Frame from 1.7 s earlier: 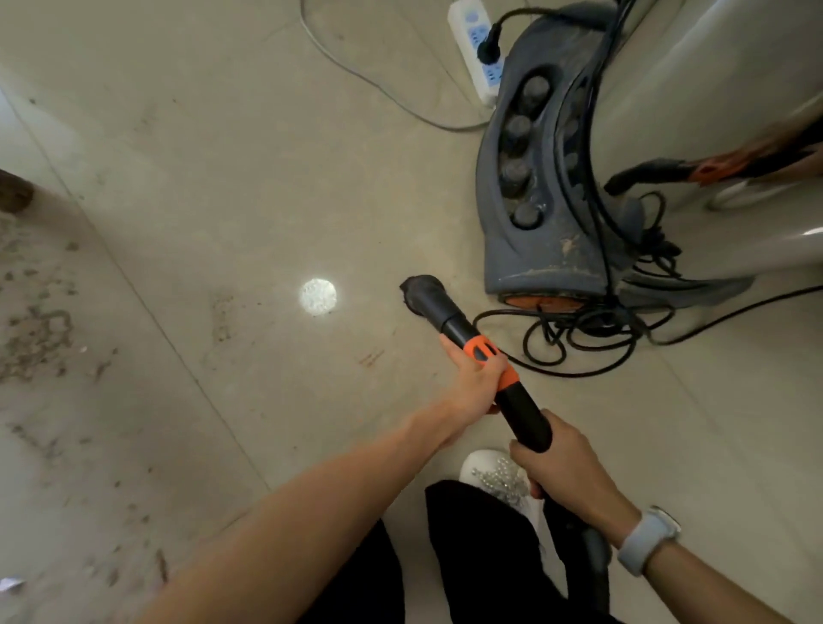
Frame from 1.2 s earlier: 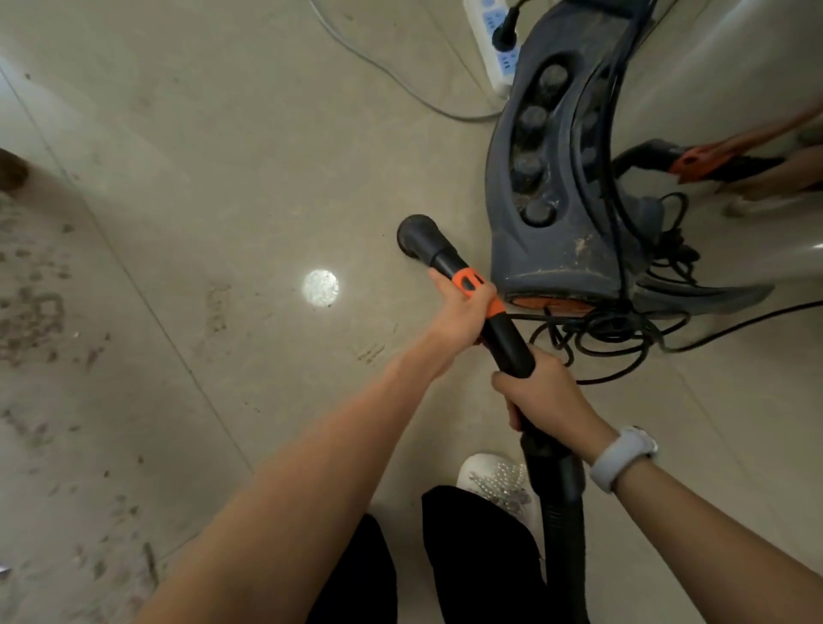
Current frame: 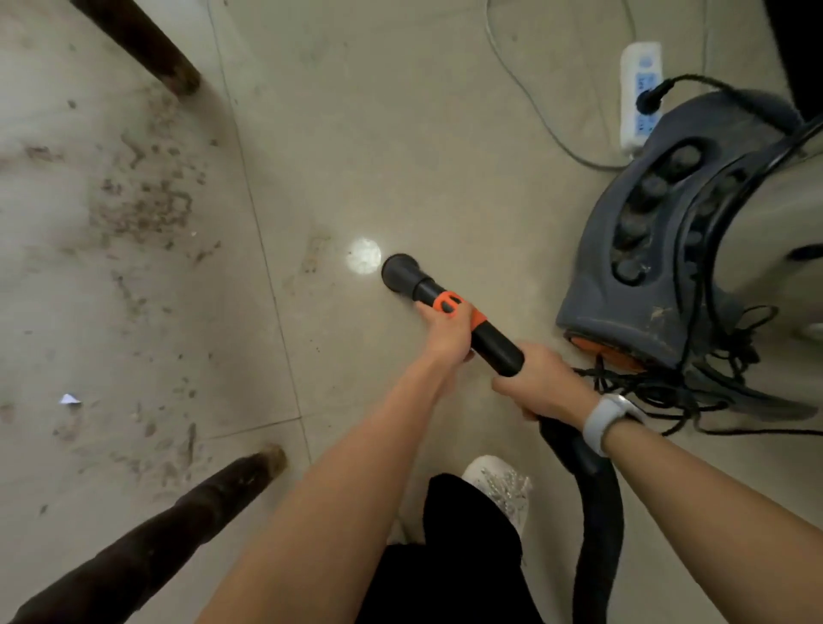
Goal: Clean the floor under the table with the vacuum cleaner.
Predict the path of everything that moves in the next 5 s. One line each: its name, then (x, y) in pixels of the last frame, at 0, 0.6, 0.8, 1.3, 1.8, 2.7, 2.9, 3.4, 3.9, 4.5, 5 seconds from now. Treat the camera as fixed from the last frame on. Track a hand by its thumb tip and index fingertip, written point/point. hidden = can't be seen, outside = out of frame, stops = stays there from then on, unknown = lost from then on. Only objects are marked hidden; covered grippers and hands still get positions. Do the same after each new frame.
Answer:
black vacuum hose wand with orange slider and round brush nozzle: (476, 322) (406, 275) (395, 255) (341, 314) (330, 362) (330, 342) (336, 355) (339, 344) (411, 383) (432, 376) (445, 410)
left hand: (463, 307)/(432, 299) (392, 260)/(365, 262) (383, 234)/(358, 240) (321, 299)/(302, 308) (307, 350)/(288, 357) (298, 341)/(310, 335) (300, 353)/(310, 347) (299, 367)/(296, 362) (319, 465)/(295, 446) stops
right hand: (494, 380)/(496, 369) (425, 329)/(428, 320) (415, 308)/(418, 298) (370, 352)/(370, 340) (361, 379)/(363, 364) (337, 359)/(349, 337) (343, 372)/(351, 349) (341, 359)/(333, 329) (405, 399)/(390, 371) (425, 389)/(410, 359) (441, 420)/(424, 395)

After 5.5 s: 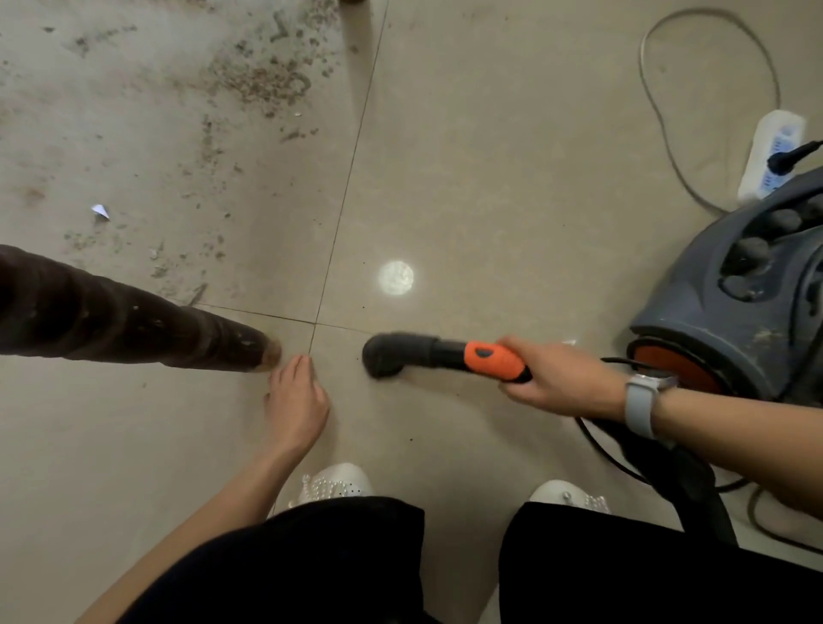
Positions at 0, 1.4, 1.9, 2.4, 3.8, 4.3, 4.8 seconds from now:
black vacuum hose wand with orange slider and round brush nozzle: (509, 364) (512, 349) (463, 358) (479, 322) (462, 290) (494, 250) (486, 255)
left hand: (312, 380)/(307, 356) (345, 387)/(355, 347) (322, 409)/(334, 366) (322, 403)/(330, 367) (347, 338)/(348, 299) (352, 311)/(352, 275) (358, 286)/(360, 256)
right hand: (499, 377)/(490, 348) (499, 364)/(497, 336) (454, 369)/(451, 339) (467, 337)/(473, 310) (451, 301)/(456, 275) (473, 265)/(484, 243) (467, 267)/(476, 244)

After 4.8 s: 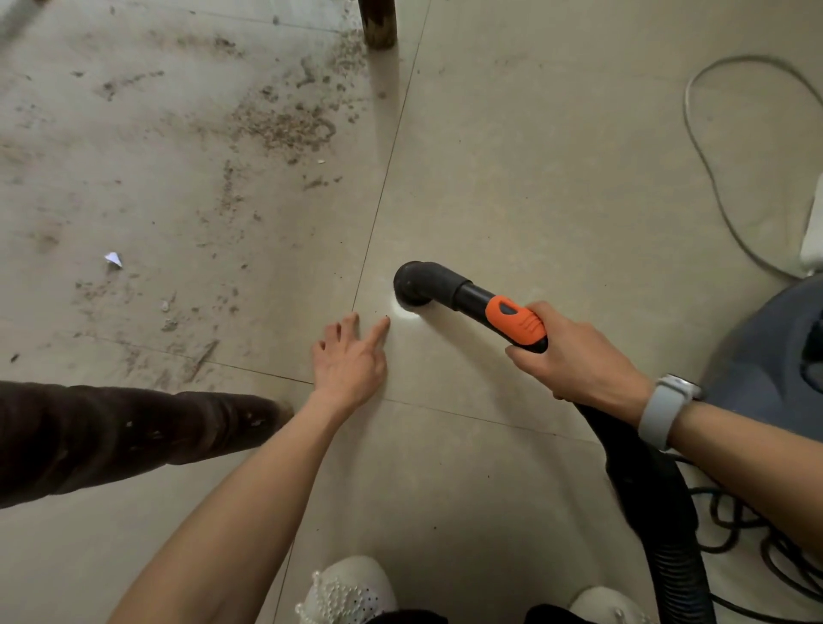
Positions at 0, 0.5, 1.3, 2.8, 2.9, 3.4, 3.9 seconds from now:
black vacuum hose wand with orange slider and round brush nozzle: (527, 329) (481, 347) (544, 384) (669, 531) (661, 532) (632, 558) (567, 472)
left hand: (379, 347)/(382, 312) (358, 361)/(364, 328) (368, 403)/(366, 366) (410, 498)/(424, 466) (406, 502)/(422, 471) (382, 481)/(396, 454) (371, 482)/(381, 457)
right hand: (506, 342)/(515, 315) (466, 355)/(473, 321) (526, 399)/(533, 367) (641, 542)/(638, 491) (631, 543)/(630, 490) (609, 566)/(594, 502) (546, 483)/(543, 438)

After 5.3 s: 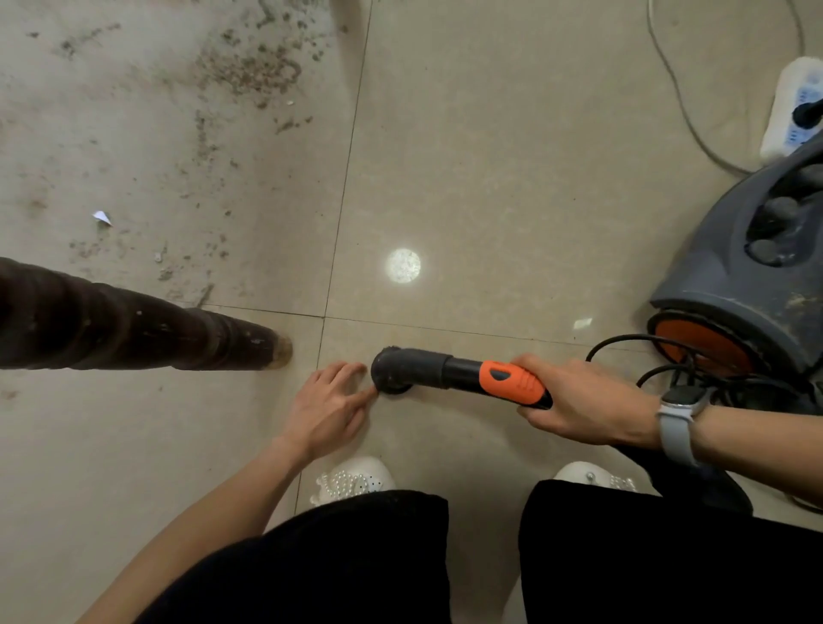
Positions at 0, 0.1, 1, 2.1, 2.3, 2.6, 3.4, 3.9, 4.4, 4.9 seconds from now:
black vacuum hose wand with orange slider and round brush nozzle: (527, 387) (529, 368) (488, 100) outside outside outside (481, 3) outside outside outside
left hand: (362, 406)/(370, 396) (360, 408)/(368, 399) (354, 182)/(346, 163) outside outside outside outside (435, 96)/(398, 71) (406, 105)/(384, 88) (395, 116)/(377, 95)
right hand: (513, 396)/(501, 363) (510, 380)/(506, 347) (482, 116)/(504, 92) outside outside (505, 14)/(518, 13) (477, 13)/(490, 12) outside (546, 7)/(566, 16) (516, 11)/(524, 11)

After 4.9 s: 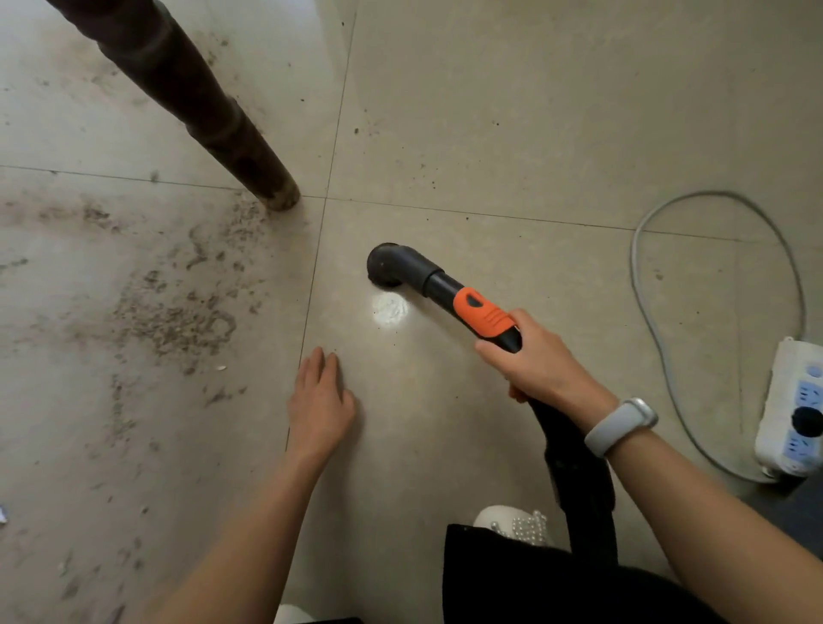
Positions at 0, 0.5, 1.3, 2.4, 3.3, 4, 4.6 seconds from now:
black vacuum hose wand with orange slider and round brush nozzle: (496, 324) (461, 363) (505, 334) (484, 371) (499, 368) stops
left hand: (343, 384)/(324, 348) (342, 388)/(327, 348) (353, 391)/(346, 354) (334, 397)/(334, 362) (379, 383)/(390, 357) (382, 365)/(392, 330) (385, 362)/(395, 327)
right hand: (472, 340)/(484, 327) (432, 367)/(450, 361) (467, 333)/(485, 335) (446, 369)/(462, 368) (461, 362)/(477, 365) stops

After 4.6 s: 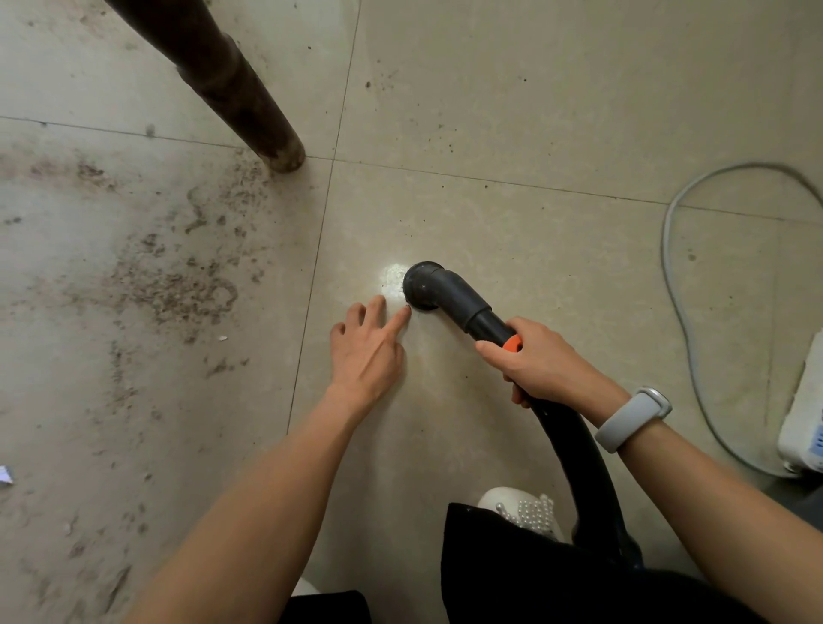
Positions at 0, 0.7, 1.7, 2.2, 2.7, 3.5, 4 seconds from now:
black vacuum hose wand with orange slider and round brush nozzle: (516, 347) (515, 347) (461, 328) (385, 278) (322, 314) (271, 269) (284, 293)
left hand: (393, 338)/(404, 301) (387, 356)/(394, 338) (349, 365)/(351, 351) (283, 350)/(277, 363) (271, 273)/(307, 291) (251, 224)/(244, 213) (266, 248)/(264, 236)
right hand: (473, 339)/(491, 344) (473, 340)/(488, 344) (425, 324)/(444, 327) (358, 281)/(380, 286) (289, 341)/(309, 286) (298, 322)/(310, 304) (304, 353)/(319, 333)

